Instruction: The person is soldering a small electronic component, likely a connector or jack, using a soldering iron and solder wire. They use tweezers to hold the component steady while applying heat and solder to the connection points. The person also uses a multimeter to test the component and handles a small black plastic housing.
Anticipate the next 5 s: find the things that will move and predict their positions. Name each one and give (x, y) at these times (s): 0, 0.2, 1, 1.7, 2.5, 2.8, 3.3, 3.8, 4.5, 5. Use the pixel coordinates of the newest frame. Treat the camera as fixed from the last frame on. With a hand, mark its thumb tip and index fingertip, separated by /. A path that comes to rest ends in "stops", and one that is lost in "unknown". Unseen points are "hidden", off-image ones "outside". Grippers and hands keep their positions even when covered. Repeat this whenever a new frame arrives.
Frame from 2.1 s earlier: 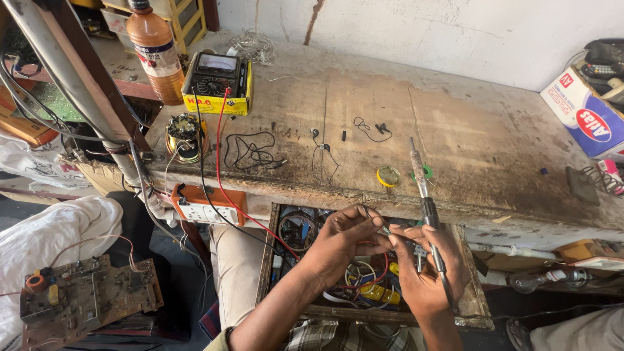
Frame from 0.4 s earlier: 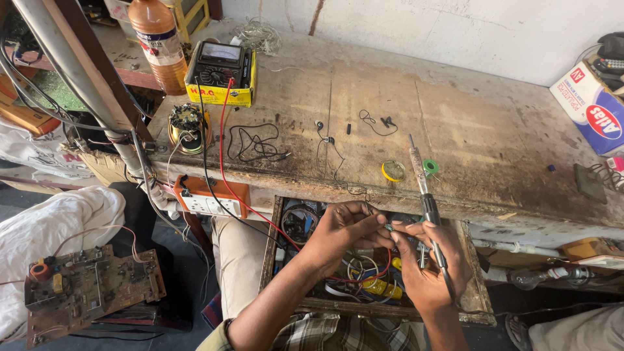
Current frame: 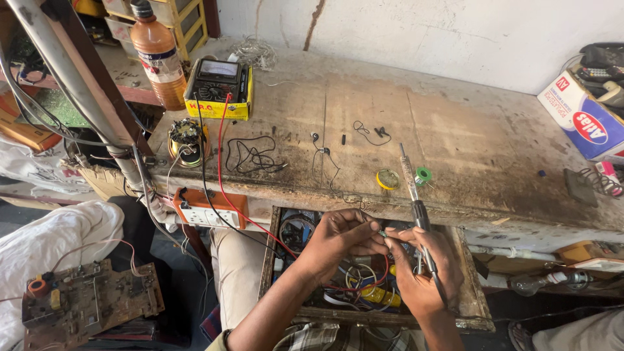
soldering iron: (420, 214) (421, 215) (425, 213) (428, 216) (427, 217) (430, 215) (451, 216) (495, 248) (476, 243) (476, 243)
left hand: (373, 225)/(377, 231) (373, 225)/(378, 226) (374, 229)/(381, 226) (378, 235)/(383, 228) (378, 237)/(382, 229) (377, 238)/(382, 230) (374, 238)/(377, 231) stops
right hand: (389, 244)/(418, 226) (390, 243)/(419, 227) (395, 242)/(426, 224) (394, 242)/(426, 232) (395, 245)/(427, 232) (397, 245)/(433, 233) (455, 256)/(476, 239) (554, 270)/(529, 257) (528, 257)/(507, 251) (528, 257)/(506, 249)

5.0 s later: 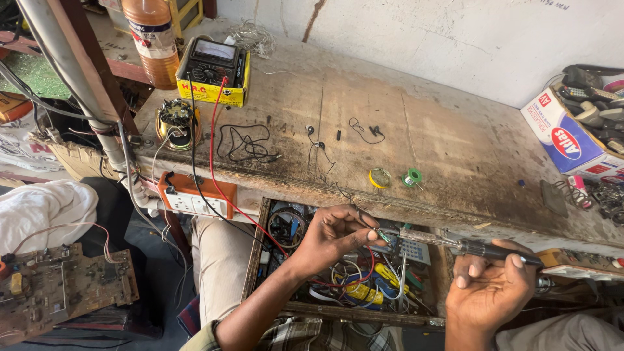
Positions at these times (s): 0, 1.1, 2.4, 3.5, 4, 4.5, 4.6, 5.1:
soldering iron: (468, 247) (483, 252) hidden hidden hidden hidden hidden hidden
earphone cable with small green circuit board: (383, 236) (384, 236) (368, 227) (386, 214) (355, 199) (359, 198) (362, 198) (357, 193)
left hand: (370, 236)/(374, 229) (372, 234)/(375, 228) (360, 218)/(364, 216) (371, 207)/(379, 208) (339, 194)/(343, 194) (344, 186)/(348, 189) (346, 188)/(350, 190) (343, 183)/(349, 186)
right hand: (516, 263)/(496, 254) (545, 276)/(518, 264) (610, 214)/(604, 213) (591, 178)/(583, 181) (521, 194)/(519, 198) (508, 230)/(509, 232) (484, 236)/(486, 238) (404, 242)/(405, 239)

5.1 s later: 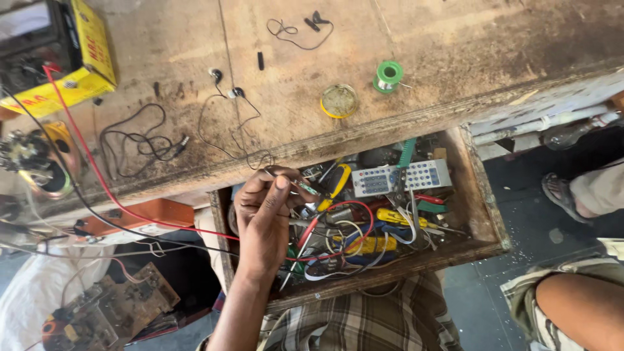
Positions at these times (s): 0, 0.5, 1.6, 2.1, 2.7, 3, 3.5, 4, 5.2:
metal tweezers: hidden hidden hidden (434, 262) (328, 292) (352, 304) (390, 257) (399, 255) (347, 261)
earphone cable with small green circuit board: (306, 187) (293, 249) (312, 199) (314, 207) (301, 202) (297, 207) (299, 213) (304, 215) (305, 229)
left hand: (281, 182)/(290, 182) (283, 251)/(288, 248) (285, 199)/(297, 193) (293, 213)/(299, 202) (271, 223)/(281, 182) (281, 218)/(284, 187) (286, 216)/(288, 203) (287, 217)/(292, 196) (286, 219)/(288, 207)
right hand: (403, 214)/(405, 206) (409, 197)/(410, 185) (417, 246)/(424, 231) (421, 265)/(423, 226) (301, 279)/(297, 267) (323, 300)/(317, 292) (364, 253)/(364, 228) (360, 248)/(357, 225) (308, 257)/(316, 233)

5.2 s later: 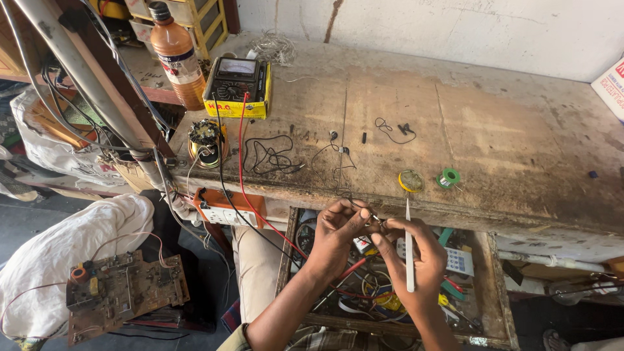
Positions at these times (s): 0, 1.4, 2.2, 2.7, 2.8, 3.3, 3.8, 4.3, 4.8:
metal tweezers: (409, 246) (418, 241) (422, 252) (415, 252) (411, 252) (403, 257) stops
left hand: (363, 214)/(365, 208) (365, 215)/(365, 213) (357, 211)/(368, 207) (369, 223)/(371, 209) (369, 223)/(370, 210) (369, 224)/(372, 213) (372, 226)/(372, 214) stops
right hand: (380, 238)/(391, 222) (389, 229)/(396, 217) (404, 233)/(409, 215) (388, 239)/(393, 224) stops

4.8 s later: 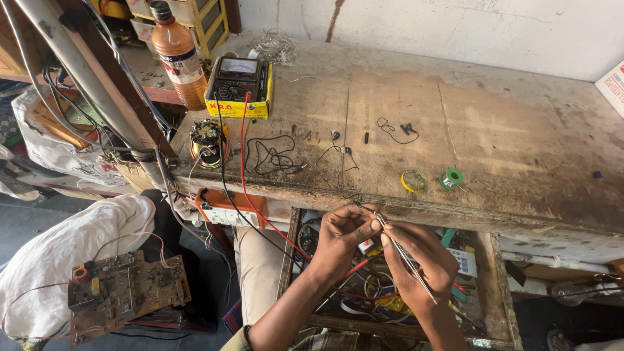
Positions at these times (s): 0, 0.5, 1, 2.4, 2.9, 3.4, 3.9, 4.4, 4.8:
metal tweezers: (406, 257) (444, 263) hidden hidden hidden hidden hidden hidden hidden
earphone cable with small green circuit board: (381, 220) (374, 212) (372, 79) (350, 98) (358, 132) (360, 140) stops
small black plastic housing piece: (366, 137) (366, 137) (366, 137) (366, 137) (371, 139) (378, 142) (386, 144) (381, 153) (373, 159)
left hand: (376, 227)/(375, 214) (367, 215)/(366, 201) (366, 91)/(363, 76) (345, 101)/(342, 93) (351, 135)/(349, 123) (348, 135)/(348, 135) (357, 145)/(354, 138) (359, 147)/(357, 138) (355, 144)/(353, 137)
right hand: (386, 237)/(390, 223) (426, 248)/(424, 232) (431, 284)/(403, 259) (390, 218)/(384, 206) (365, 140)/(362, 137) (376, 139)/(371, 133) (392, 156)/(388, 144) (387, 163)/(384, 159) (398, 147)/(394, 144)

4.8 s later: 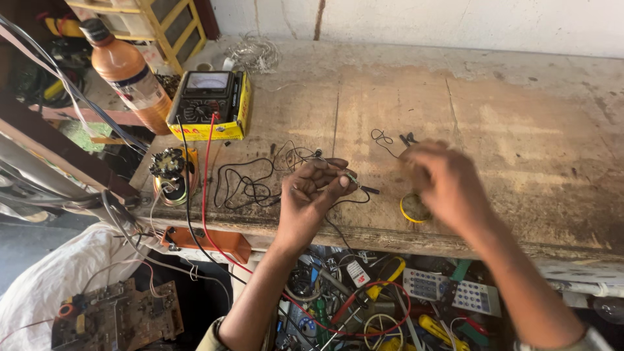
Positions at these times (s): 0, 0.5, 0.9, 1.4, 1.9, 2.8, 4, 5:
earphone cable with small green circuit board: (352, 179) (353, 179) (354, 180) (354, 181) (355, 183) (356, 183) (402, 176) (394, 182)
small black plastic housing piece: (412, 139) hidden hidden hidden (390, 182) (383, 184) hidden (396, 193)
left hand: (344, 180)/(343, 169) (342, 178)/(344, 168) (343, 179)/(347, 168) (343, 181)/(347, 172) (349, 183)/(348, 172) (350, 184)/(354, 173) (363, 188)/(364, 186) (363, 193)/(364, 184)
right hand: (404, 171)/(399, 167) (412, 139)/(407, 142) (416, 147)/(406, 143) (406, 148)/(401, 143) (392, 194)/(386, 174) (388, 202)/(385, 171) (401, 188)/(402, 166) (401, 192)/(394, 175)

